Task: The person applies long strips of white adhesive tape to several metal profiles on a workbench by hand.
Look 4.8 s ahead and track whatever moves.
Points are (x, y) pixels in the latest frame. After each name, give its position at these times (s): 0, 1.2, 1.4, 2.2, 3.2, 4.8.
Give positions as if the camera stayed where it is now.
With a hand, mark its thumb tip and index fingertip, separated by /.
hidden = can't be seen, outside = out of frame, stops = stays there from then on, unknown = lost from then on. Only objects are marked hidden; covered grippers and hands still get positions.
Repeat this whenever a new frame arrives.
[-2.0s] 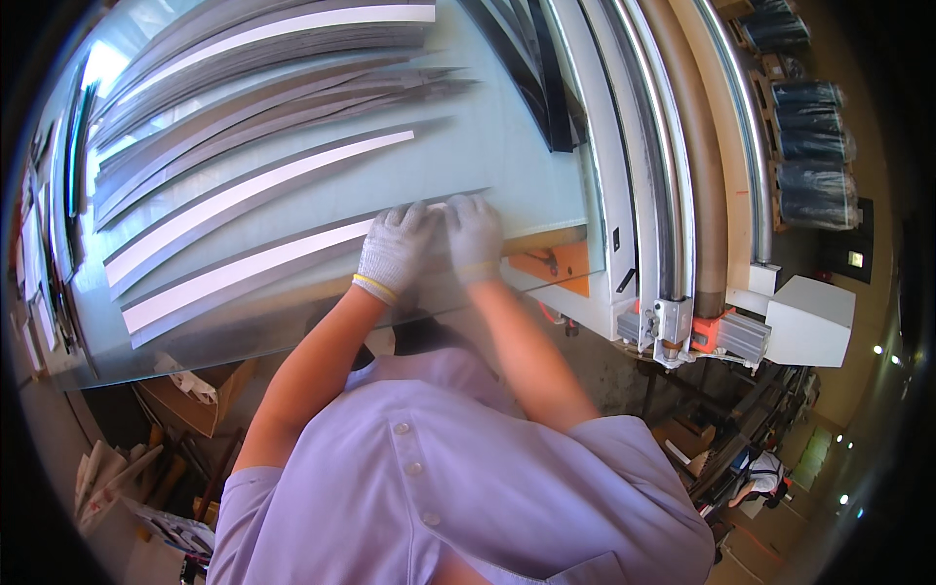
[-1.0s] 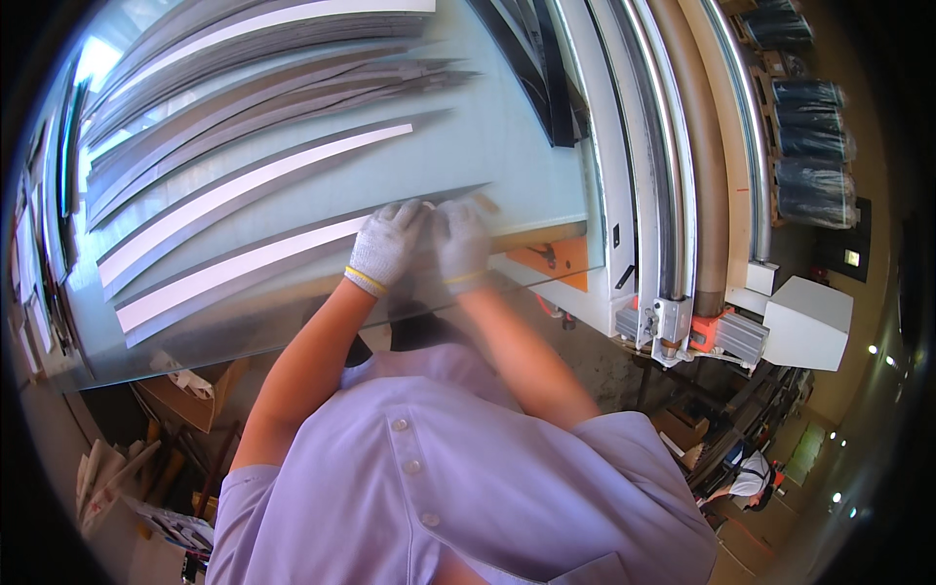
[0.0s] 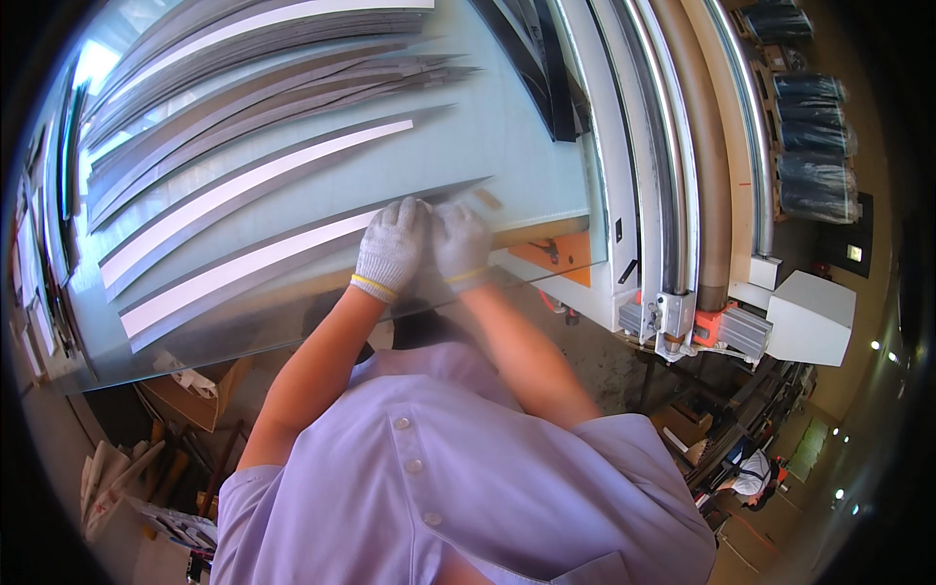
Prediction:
tapered gray metal strip: (290, 249) (268, 252) (258, 256) (239, 268) (210, 278) (200, 316)
white tape backing strip: (290, 247) (257, 257) (229, 271) (224, 271) (149, 355) (147, 323)
left hand: (415, 235)/(416, 204) (345, 255)/(345, 226) (293, 271)/(291, 245) (253, 290)/(250, 264) (172, 318)/(161, 305) (165, 330)/(143, 314)
right hand: (433, 217)/(437, 215) (378, 268)/(380, 270) (354, 352)/(351, 346) (258, 256)/(264, 245) (236, 431)/(225, 408) (162, 347)/(152, 332)

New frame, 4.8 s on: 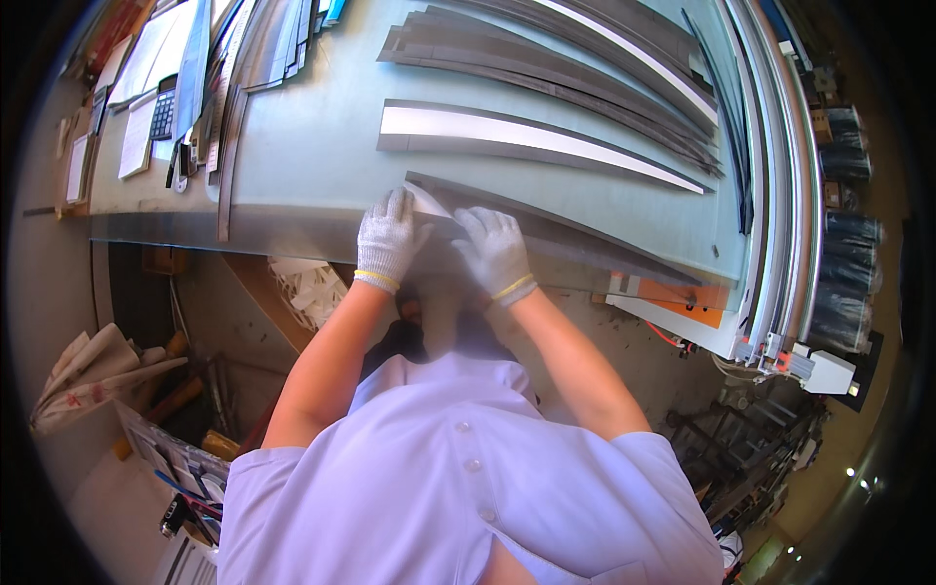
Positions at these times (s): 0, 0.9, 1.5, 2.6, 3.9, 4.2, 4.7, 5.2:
tapered gray metal strip: (563, 234) (566, 233) (565, 212) (563, 211) (565, 201) (568, 201) (569, 202) (545, 211)
white tape backing strip: (433, 205) (436, 198) (424, 191) (417, 196) (187, 367) (201, 351) hidden hidden
left hand: (428, 225)/(405, 193) (427, 224)/(414, 180) (424, 219)/(404, 175) (427, 220)/(394, 182) (102, 397)/(99, 378) (157, 333)/(151, 318) (352, 252)/(327, 220) (417, 243)/(394, 193)
right hand: (457, 240)/(461, 217) (440, 195)/(454, 183) (434, 206)/(436, 205) (436, 214)/(435, 205) (497, 199)/(509, 199) (525, 215)/(539, 205) (526, 226)/(547, 207) (513, 235)/(534, 216)

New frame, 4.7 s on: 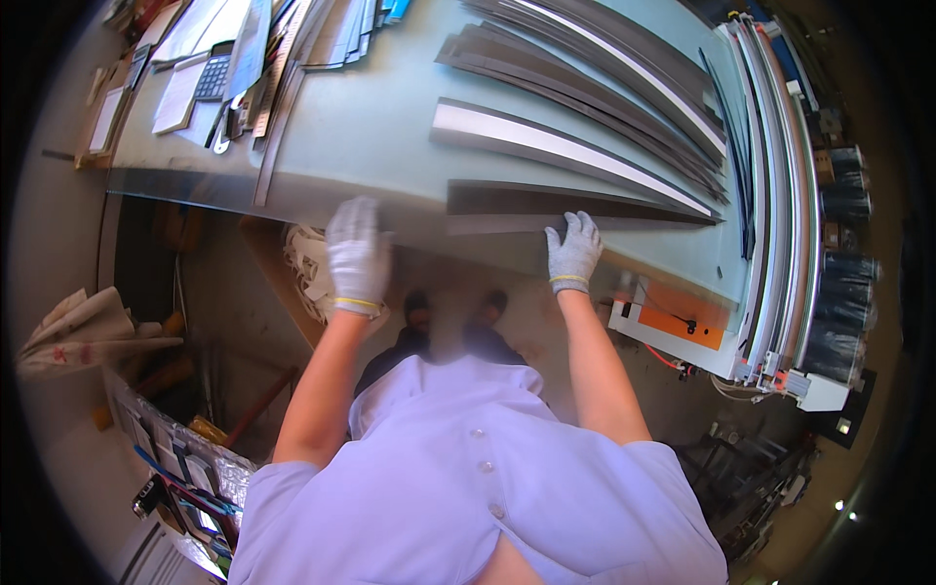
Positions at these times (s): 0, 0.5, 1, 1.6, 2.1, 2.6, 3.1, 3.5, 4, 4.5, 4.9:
tapered gray metal strip: (588, 212) (567, 217) (571, 214) (635, 114) (607, 114) (612, 122) (618, 124) (618, 124) (618, 124) (618, 124) hidden
tapered gray metal strip with white tape: (588, 156) (588, 156) (588, 156) (588, 156) (588, 156) (588, 156) (589, 183) (580, 211) (625, 221) (636, 221) (637, 221)
small blade: (720, 271) (720, 271) (720, 271) (720, 271) (720, 271) (720, 271) (720, 271) (706, 297) (712, 318) (701, 266) (703, 268)
left hand: (387, 236)/(369, 199) (449, 236)/(432, 185) (520, 239)/(530, 204) (554, 95)/(567, 84) (603, 121)/(614, 90) (601, 122)/(609, 100) (590, 195)/(597, 161) (585, 225)/(591, 187) (665, 262)/(678, 236) (685, 266)/(693, 247) (695, 265)/(690, 259)
right hand: (549, 230)/(569, 214) (537, 237)/(557, 221) (570, 253)/(584, 236) (639, 288)/(647, 281) (652, 276)/(658, 276) (650, 279)/(657, 279) (700, 286)/(713, 281) (697, 305)/(702, 304) (694, 324)/(704, 321) (701, 273)/(697, 273) (698, 266)/(695, 264)

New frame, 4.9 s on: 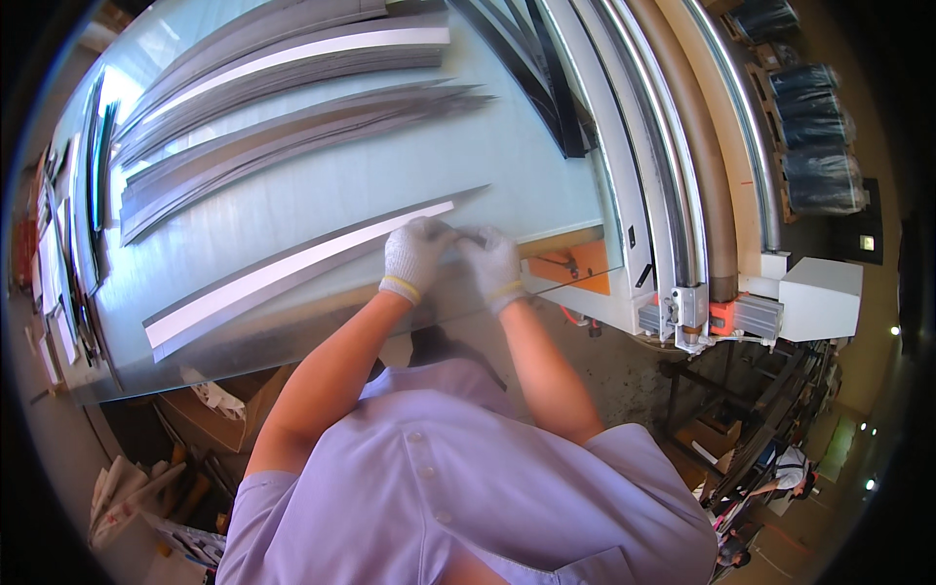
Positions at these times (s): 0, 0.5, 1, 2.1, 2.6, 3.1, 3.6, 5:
small blade: (464, 235) (458, 204) (459, 207) (460, 209) (461, 209) (513, 191) (535, 197) (535, 197)
left hand: (450, 237)/(445, 231) (434, 240)/(442, 210) (437, 236)/(444, 208) (434, 242)/(442, 209) (435, 240)/(443, 208) (435, 237)/(443, 203) (399, 239)/(394, 201) (340, 270)/(322, 236)
right hand: (458, 236)/(458, 231) (461, 208)/(461, 203) (462, 209)/(461, 205) (461, 212)/(461, 207) (462, 211)/(462, 206) (498, 200)/(506, 194) (447, 206)/(464, 190) (440, 216)/(450, 196)

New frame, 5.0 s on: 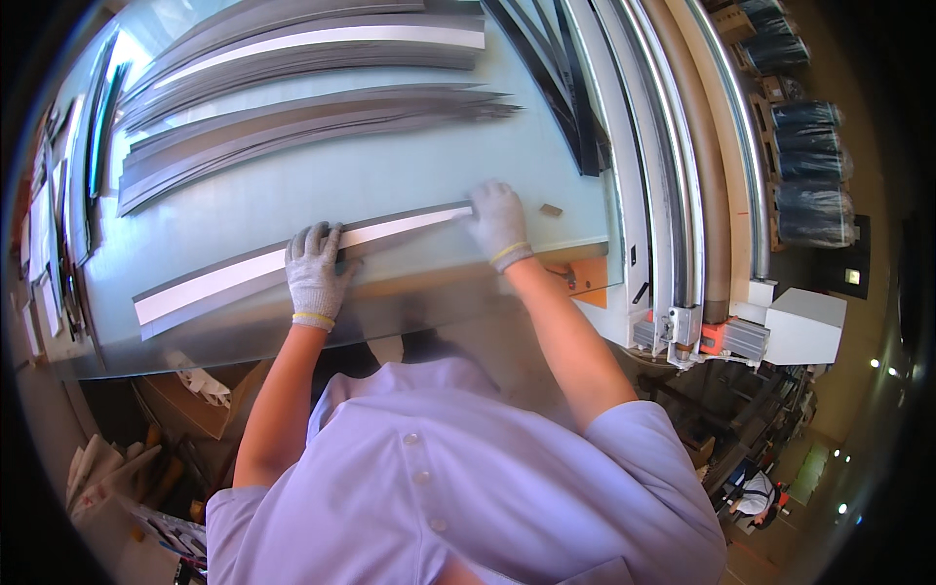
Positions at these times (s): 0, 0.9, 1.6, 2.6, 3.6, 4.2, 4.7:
tapered gray metal strip with white tape: (310, 252) (298, 233) stops
tapered gray metal strip with white tape: hidden (306, 250) (302, 290) (309, 279) stops
small blade: (550, 209) (550, 209) (562, 261) (473, 252) stops
left hand: (352, 261)/(338, 225) (306, 244)/(306, 216) (378, 295)/(388, 265) (445, 273)/(460, 246) stops
right hand: (458, 217)/(471, 199) (433, 210)/(439, 201) (549, 258)/(561, 260) (478, 253)/(478, 242) (478, 255)/(476, 246) (478, 252)/(476, 246) (478, 264)/(477, 255)

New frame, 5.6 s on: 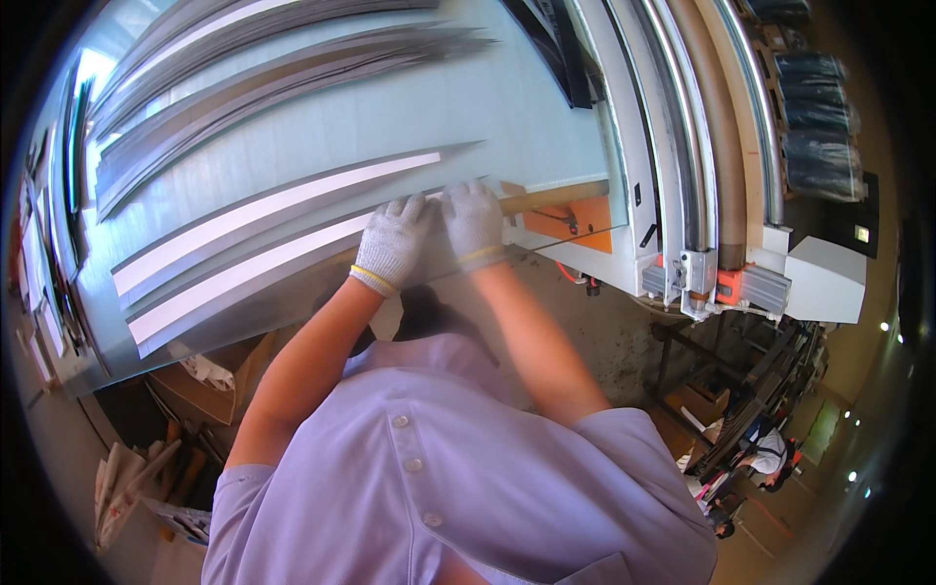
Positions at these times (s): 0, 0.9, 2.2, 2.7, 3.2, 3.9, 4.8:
small blade: (513, 189) (513, 189) (513, 189) (513, 189) (513, 189) (513, 189) (507, 223)
left hand: (421, 231)/(429, 201) (418, 232)/(429, 199) (399, 233)/(417, 203) (412, 219)/(427, 195) stops
right hand: (445, 198)/(451, 194) (437, 196)/(449, 196) (447, 190)/(459, 186) (438, 208)/(442, 202) (441, 194)/(454, 194) (468, 195)/(472, 180) (492, 250)/(498, 240)

